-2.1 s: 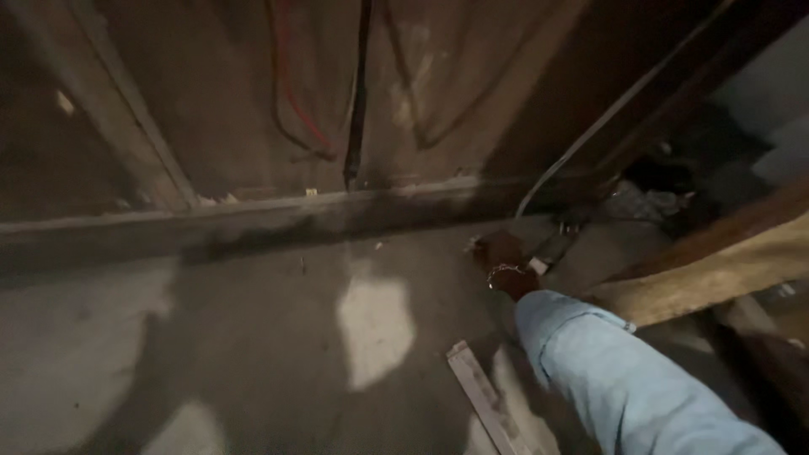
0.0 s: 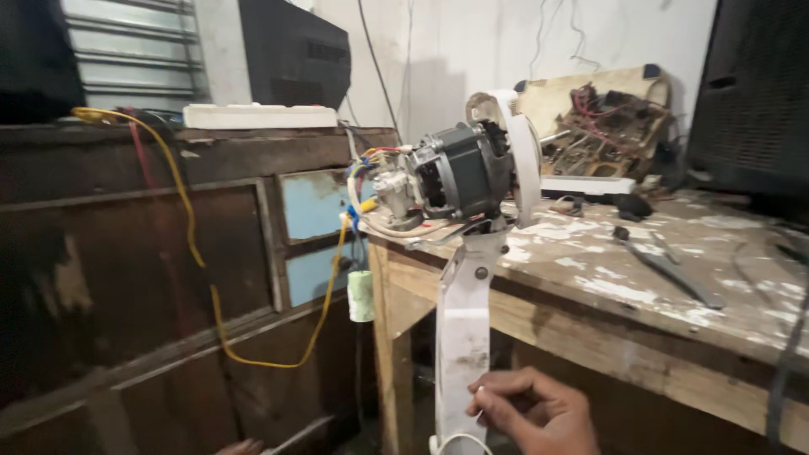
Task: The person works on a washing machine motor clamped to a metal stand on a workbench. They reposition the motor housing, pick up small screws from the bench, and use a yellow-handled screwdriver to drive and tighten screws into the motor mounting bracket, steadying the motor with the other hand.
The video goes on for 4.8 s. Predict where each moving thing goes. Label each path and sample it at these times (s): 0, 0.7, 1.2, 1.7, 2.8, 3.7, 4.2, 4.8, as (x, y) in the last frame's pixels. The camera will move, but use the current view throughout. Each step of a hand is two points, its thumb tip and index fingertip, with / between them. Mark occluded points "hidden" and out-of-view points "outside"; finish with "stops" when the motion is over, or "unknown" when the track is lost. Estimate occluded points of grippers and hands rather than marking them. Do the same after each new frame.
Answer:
yellow-handled screwdriver: (276, 449) (379, 373) (407, 354) (400, 384) (467, 433) (532, 403) (531, 373) (521, 359)
small metal screw: (482, 389) (531, 326) (539, 309) (517, 296) (462, 298) (506, 285) (502, 256) (495, 250)
left hand: (262, 449)/(258, 426) (316, 357)/(366, 339) (365, 322)/(417, 311) (333, 353)/(392, 324) (489, 381)/(481, 335) (564, 447)/(545, 415) (475, 336)/(433, 286) (470, 258)/(439, 240)
right hand: (489, 399)/(485, 393) (542, 333)/(541, 313) (551, 319)/(549, 306) (532, 310)/(522, 291) (494, 421)/(487, 405) (542, 446)/(537, 375) (546, 408)/(534, 341) (527, 394)/(520, 327)

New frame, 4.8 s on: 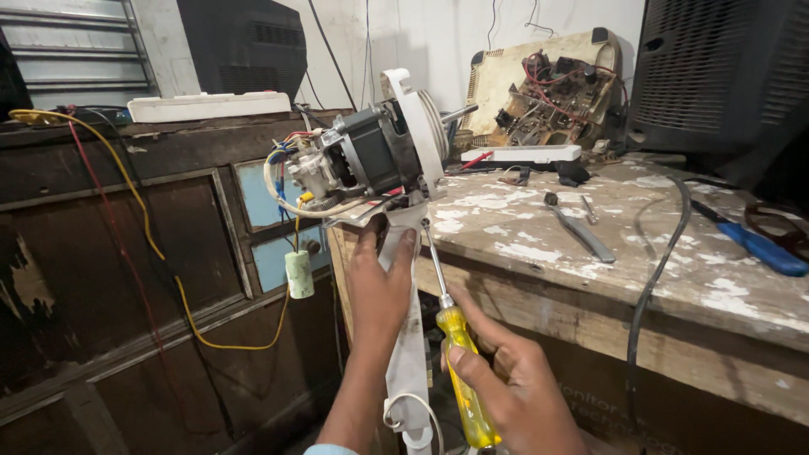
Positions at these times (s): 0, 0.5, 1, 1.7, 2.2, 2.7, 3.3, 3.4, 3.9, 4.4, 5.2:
yellow-handled screwdriver: (453, 322) (453, 320) (453, 314) (454, 312) (462, 306) (474, 298) (504, 268) (504, 270) (496, 271) (483, 268) (450, 274)
left hand: (408, 233)/(383, 218) (409, 232)/(384, 220) (409, 235)/(387, 222) (415, 237)/(394, 227) (418, 236)/(396, 225) (424, 236)/(401, 228) (429, 232)/(397, 225) (430, 231)/(396, 227) (431, 234)/(399, 228) (431, 233)/(401, 227) (538, 394)/(502, 320)
right hand: (454, 353)/(455, 293) (451, 349)/(453, 292) (456, 343)/(455, 286) (460, 341)/(457, 284) (472, 329)/(462, 283) (492, 316)/(473, 284) (543, 348)/(532, 278) (542, 348)/(529, 282) (536, 352)/(522, 283) (511, 354)/(495, 281) (480, 293)/(464, 287)

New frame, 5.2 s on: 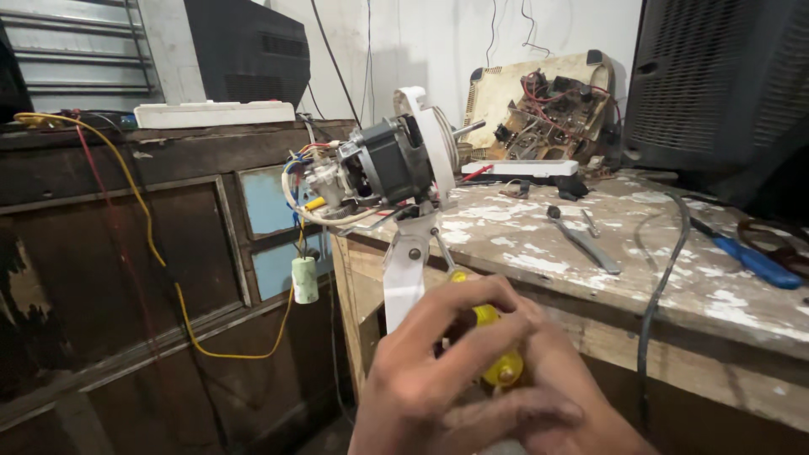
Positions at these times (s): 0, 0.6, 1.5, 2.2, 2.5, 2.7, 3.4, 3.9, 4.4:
yellow-handled screwdriver: (464, 283) (468, 273) (465, 275) (456, 287) (469, 286) (461, 288) (476, 265) (499, 252) (498, 243)
left hand: (558, 399)/(523, 328) (486, 359)/(514, 308) (410, 271)/(389, 242) (449, 224)/(393, 191) (458, 229)/(402, 199) (467, 209)/(394, 197) (457, 202)/(434, 192) (445, 197)/(428, 203) (452, 200)/(412, 202)
right hand: (489, 302)/(471, 297) (508, 290)/(495, 243) (510, 354)/(488, 295) (481, 332)/(469, 283) (499, 341)/(477, 295) (492, 366)/(469, 294) (484, 298)/(507, 252) (510, 275)/(542, 254) (512, 269)/(526, 241)

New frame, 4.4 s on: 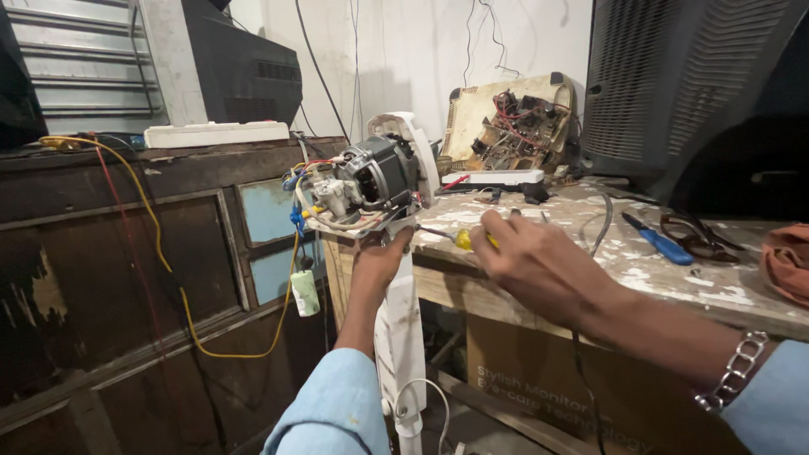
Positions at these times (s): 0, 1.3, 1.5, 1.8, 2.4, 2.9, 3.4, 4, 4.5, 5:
yellow-handled screwdriver: (465, 239) (464, 238) (464, 231) (466, 240) (475, 237) (477, 238) (474, 226) (478, 227) (477, 231) (469, 236)
left hand: (425, 204)/(394, 208) (421, 198)/(381, 198) (425, 197)/(378, 201) (436, 197)/(388, 203) (427, 200)/(380, 205) (421, 199)/(387, 196) (413, 201)/(387, 202) (408, 203)/(377, 201) (409, 201)/(376, 201) (409, 204)/(388, 210)
right hand: (476, 260)/(488, 237) (484, 258)/(481, 238) (478, 243)/(493, 226) (502, 253)/(482, 237) (498, 255)/(492, 236) (491, 259)/(495, 226) (485, 233)/(498, 229) (494, 239)/(508, 223) (485, 239)/(501, 225) (480, 247)/(478, 229)

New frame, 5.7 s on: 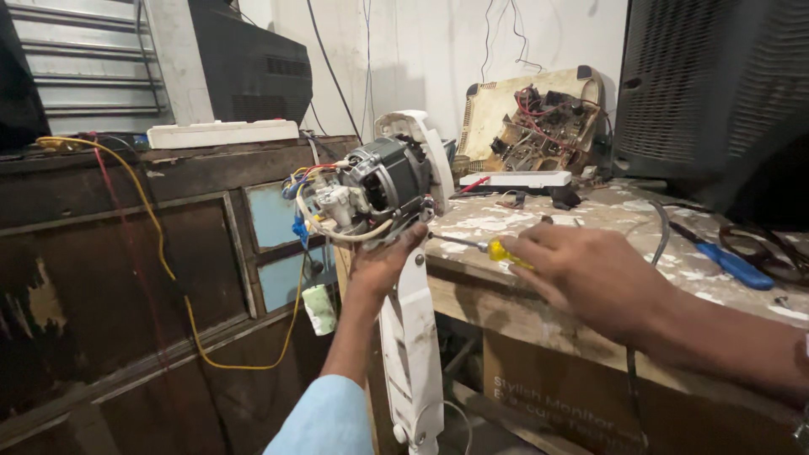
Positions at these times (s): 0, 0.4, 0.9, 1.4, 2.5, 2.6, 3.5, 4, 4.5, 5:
yellow-handled screwdriver: (499, 250) (497, 255) (495, 263) (491, 265) (489, 260) (492, 252) (498, 253) (494, 257) (493, 257) (494, 264)
left hand: (434, 214)/(415, 202) (386, 179)/(386, 173) (399, 182)/(385, 178) (448, 211)/(431, 201) (432, 210)/(410, 202) (433, 209)/(411, 198) (420, 198)/(396, 199) (412, 195)/(402, 193) (419, 195)/(388, 186) (417, 189)/(369, 175)
right hand: (521, 276)/(501, 239) (550, 272)/(499, 244) (543, 281)/(498, 257) (538, 293)/(503, 268) (518, 285)/(491, 249) (510, 265)/(509, 248) (509, 262)/(521, 249) (537, 270)/(512, 242) (513, 277)/(505, 258) (506, 281)/(510, 264)

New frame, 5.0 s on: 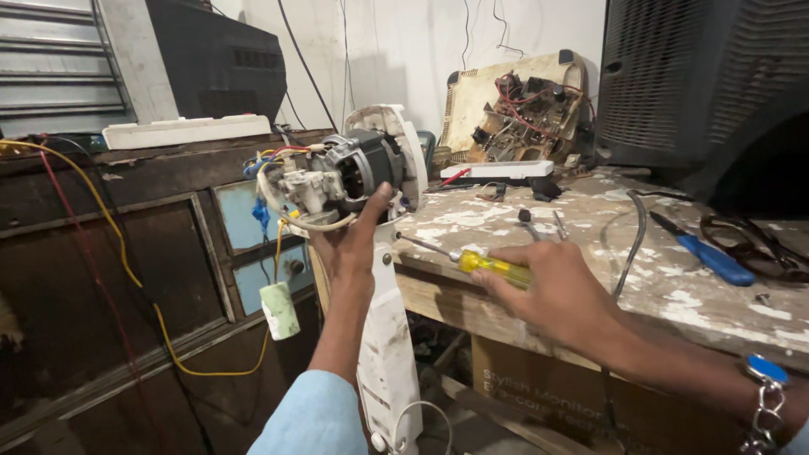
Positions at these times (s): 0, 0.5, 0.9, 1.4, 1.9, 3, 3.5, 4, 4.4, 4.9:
yellow-handled screwdriver: (470, 262) (466, 266) (465, 268) (456, 255) (464, 257) (459, 245) (471, 247) (472, 239) (472, 234) (479, 243)
left hand: (386, 186)/(339, 172) (387, 192)/(345, 174) (386, 188)/(335, 172) (383, 205)/(361, 207) (404, 214)/(396, 212) (384, 199)/(373, 198) (394, 198)/(370, 218) (388, 200)/(364, 200) (395, 192)/(379, 188) (394, 193)/(364, 195)
right hand: (482, 280)/(488, 260) (474, 292)/(483, 281) (475, 296)/(478, 263) (500, 264)/(474, 240) (479, 278)/(469, 251) (487, 245)/(463, 228) (488, 268)/(490, 229) (484, 238)/(497, 229) (509, 249)/(484, 219) (500, 248)/(502, 238)

